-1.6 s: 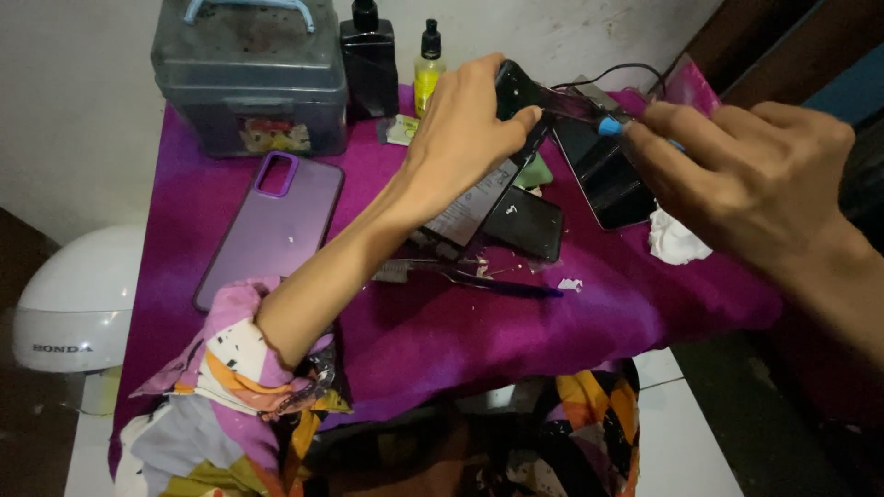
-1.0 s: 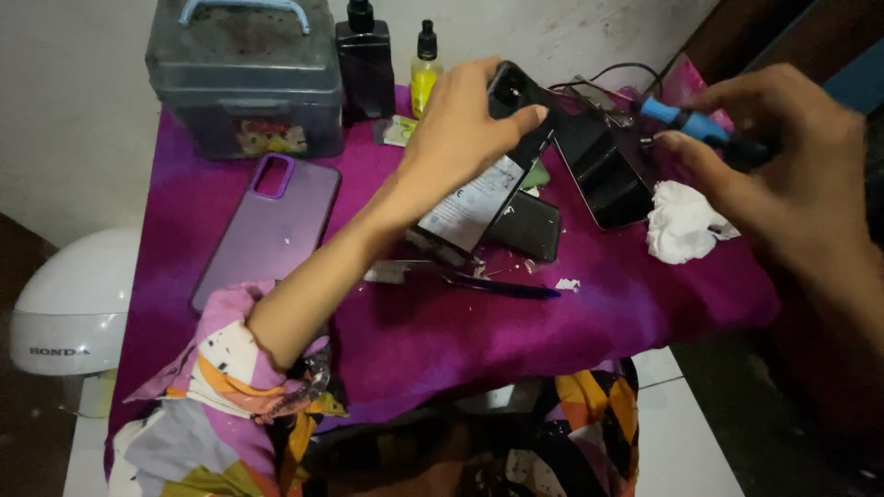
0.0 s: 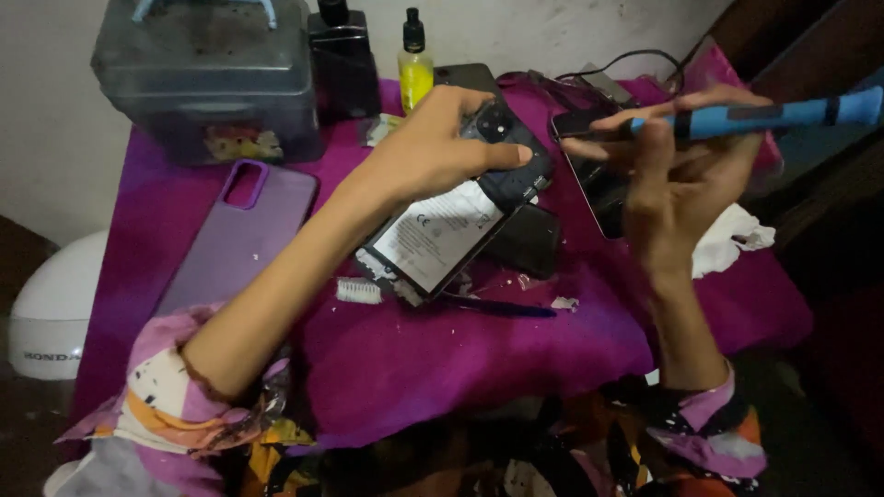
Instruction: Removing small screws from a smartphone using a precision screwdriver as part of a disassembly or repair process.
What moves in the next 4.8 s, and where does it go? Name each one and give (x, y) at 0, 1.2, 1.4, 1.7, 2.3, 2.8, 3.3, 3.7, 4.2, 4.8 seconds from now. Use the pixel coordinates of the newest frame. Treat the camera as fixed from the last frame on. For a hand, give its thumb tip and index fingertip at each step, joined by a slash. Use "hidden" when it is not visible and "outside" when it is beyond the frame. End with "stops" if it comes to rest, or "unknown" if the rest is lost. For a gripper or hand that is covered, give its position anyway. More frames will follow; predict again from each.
blue precision screwdriver: (718, 121) (651, 137) (653, 123) (677, 128) (653, 165) (684, 136) (684, 134) (668, 133) (679, 140) (714, 158)
left hand: (533, 151)/(514, 158) (522, 164)/(500, 163) (529, 165)/(504, 165) (533, 161)/(507, 164) (541, 167)/(505, 171) (534, 150)/(497, 150) (536, 161)/(508, 164) (545, 173)/(512, 166) (544, 163)/(510, 158) (549, 163)/(526, 143)
right hand: (656, 112)/(687, 106) (577, 147)/(606, 116) (588, 137)/(642, 78) (612, 149)/(641, 112) (564, 170)/(659, 135) (620, 148)/(622, 84) (597, 143)/(637, 127) (565, 134)/(659, 118) (608, 145)/(628, 113) (618, 136)/(671, 138)

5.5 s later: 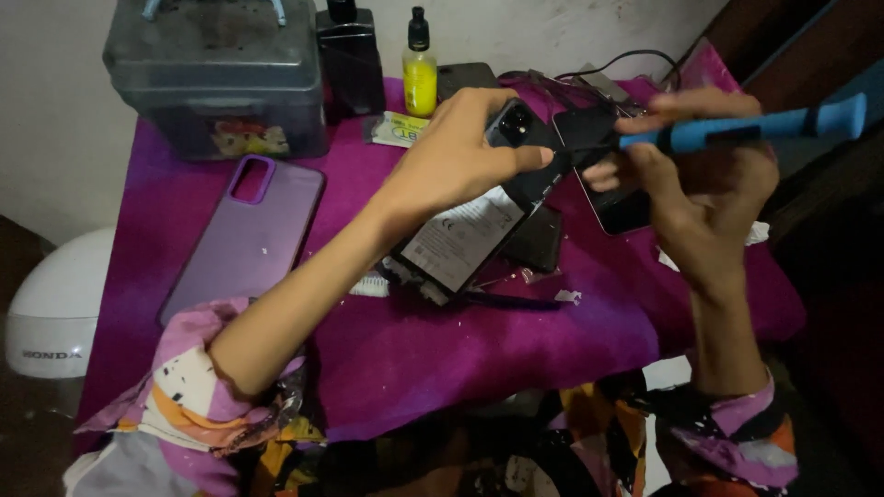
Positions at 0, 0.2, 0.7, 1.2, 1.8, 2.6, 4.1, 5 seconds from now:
opened black smartphone with exposed battery: (478, 203) (479, 203) (477, 204) (481, 204) (486, 208) (492, 206) (488, 214) (490, 234)
blue precision screwdriver: (716, 133) (699, 159) (699, 162) (709, 170) (703, 167) (696, 218) (727, 190) (738, 129)
left hand: (549, 151)/(540, 140) (551, 154)/(534, 135) (549, 154)/(534, 144) (561, 147)/(541, 141) (557, 161)/(543, 147) (572, 170)/(552, 120) (573, 170)/(545, 163) (578, 178)/(551, 181)
right hand: (634, 136)/(660, 105) (608, 145)/(656, 143) (607, 158)/(648, 142) (616, 151)/(650, 147) (591, 162)/(660, 127) (611, 178)/(645, 183) (633, 192)/(659, 169) (661, 144)/(710, 87)

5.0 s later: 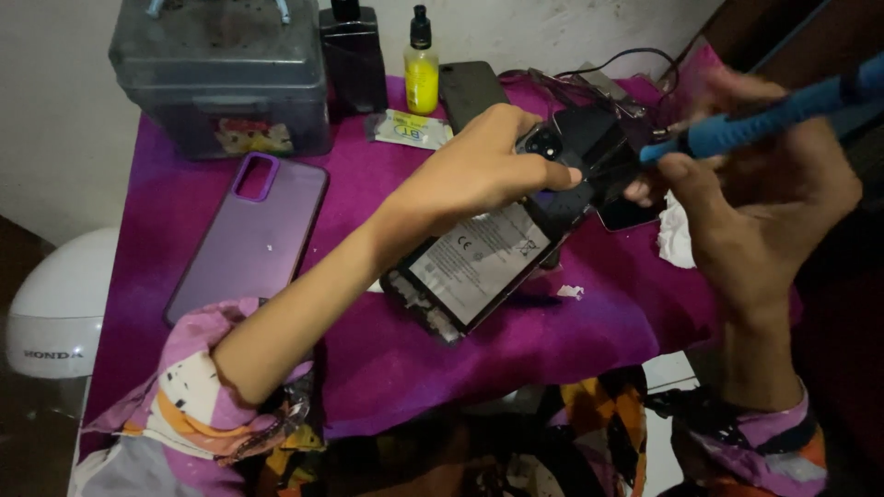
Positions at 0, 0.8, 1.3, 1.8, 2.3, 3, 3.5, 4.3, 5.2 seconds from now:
opened black smartphone with exposed battery: (493, 232) (494, 241) (491, 242) (492, 242) (491, 242) (496, 239) (499, 241) (502, 244) (506, 249)
blue precision screwdriver: (739, 127) (731, 99) (731, 110) (724, 101) (727, 113) (759, 173) (754, 247) (758, 262) (761, 273)
left hand: (580, 177)/(554, 180) (574, 182)/(541, 181) (573, 180)/(536, 179) (576, 181)/(547, 188) (576, 187)/(552, 193) (587, 209)/(574, 202) (587, 218)/(584, 197) (599, 222)/(608, 186) (606, 227)/(610, 205)
right hand: (662, 142)/(711, 86) (699, 117)/(764, 40) (702, 116)/(729, 60) (696, 133)/(719, 63) (699, 142)/(723, 81) (785, 185)/(827, 134) (785, 280)/(810, 235) (738, 286)/(810, 256) (740, 285)/(809, 271)

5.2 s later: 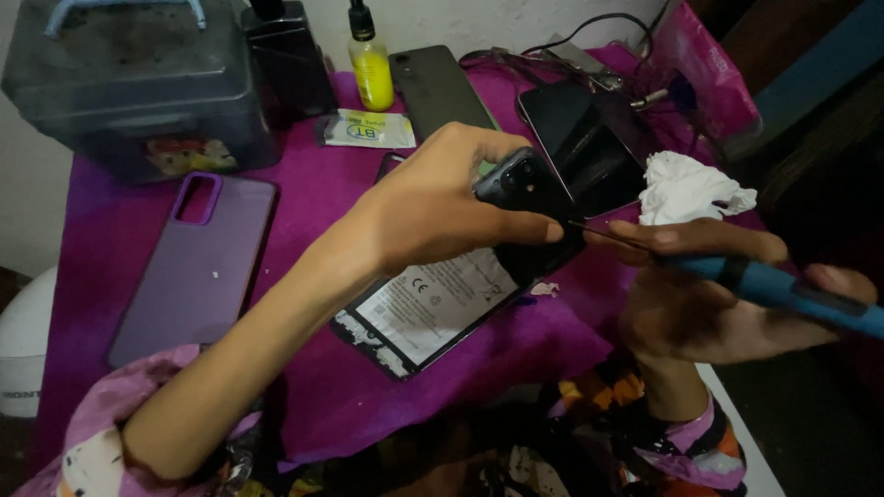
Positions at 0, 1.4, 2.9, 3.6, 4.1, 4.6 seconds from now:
opened black smartphone with exposed battery: (459, 264) (461, 267) (382, 184) (385, 185) (386, 184) (391, 191)
blue precision screwdriver: (739, 273) (750, 293) (564, 86) (560, 88) (562, 83) (555, 86)
left hand: (563, 232)/(570, 205) (566, 241)/(564, 232) (443, 144)/(443, 127) (447, 144)/(449, 119) (441, 143)/(432, 95) (443, 149)/(459, 117)
right hand: (717, 286)/(792, 271) (762, 324)/(827, 301) (536, 92)/(571, 58) (545, 98)/(566, 91) (553, 85)/(575, 61) (553, 82)/(562, 81)

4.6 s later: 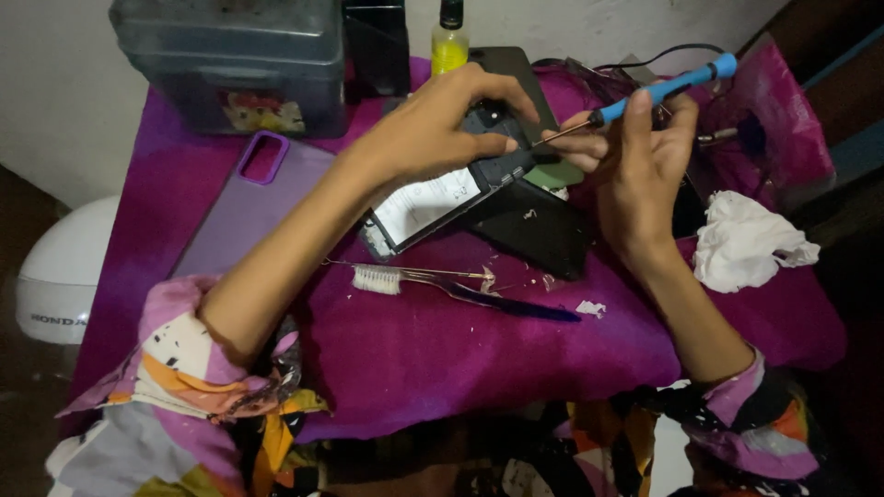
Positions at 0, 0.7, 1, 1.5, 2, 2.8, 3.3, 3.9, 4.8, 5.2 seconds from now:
blue precision screwdriver: (638, 101) (628, 99) (629, 97) (661, 102) (654, 111) (652, 122) (657, 141) (636, 165) (629, 167) (615, 177)
left hand: (511, 146)/(534, 117) (528, 143)/(535, 127) (531, 143)/(533, 130) (529, 147)/(525, 144) (529, 152)/(526, 144) (529, 154)/(527, 142) (521, 148)/(526, 127) (520, 151)/(526, 128) (522, 153)/(529, 129) (519, 153)/(531, 137)
right hand: (641, 96)/(644, 98) (635, 89)/(640, 94) (632, 89)/(641, 96) (639, 104)/(712, 75) (620, 115)/(723, 83) (585, 126)/(634, 98) (603, 139)/(634, 131) (582, 154)/(616, 157) (570, 162)/(608, 156) (549, 165)/(547, 162)

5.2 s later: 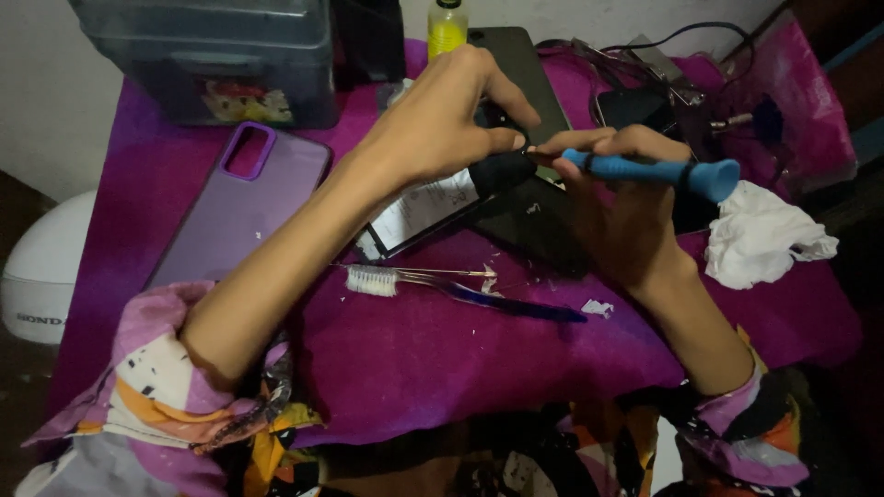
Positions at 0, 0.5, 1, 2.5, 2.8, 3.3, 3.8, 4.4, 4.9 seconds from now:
blue precision screwdriver: (628, 168) (621, 111) (616, 116) (610, 101) (608, 109) (615, 161) (624, 132) (640, 135) (637, 182)
left hand: (523, 142)/(536, 124) (514, 143)/(529, 138) (504, 138)/(532, 137) (535, 154)/(533, 141) (534, 156)/(531, 144) (520, 161)/(532, 135) (531, 153)/(535, 142) (516, 179)/(524, 119) (517, 176)/(536, 137)
right hand: (556, 156)/(554, 152) (549, 131)/(575, 111) (538, 130)/(556, 127) (556, 147)/(617, 89) (569, 131)/(645, 39) (546, 125)/(601, 141) (598, 138)/(607, 112) (590, 160)/(603, 124) (560, 139)/(591, 161)

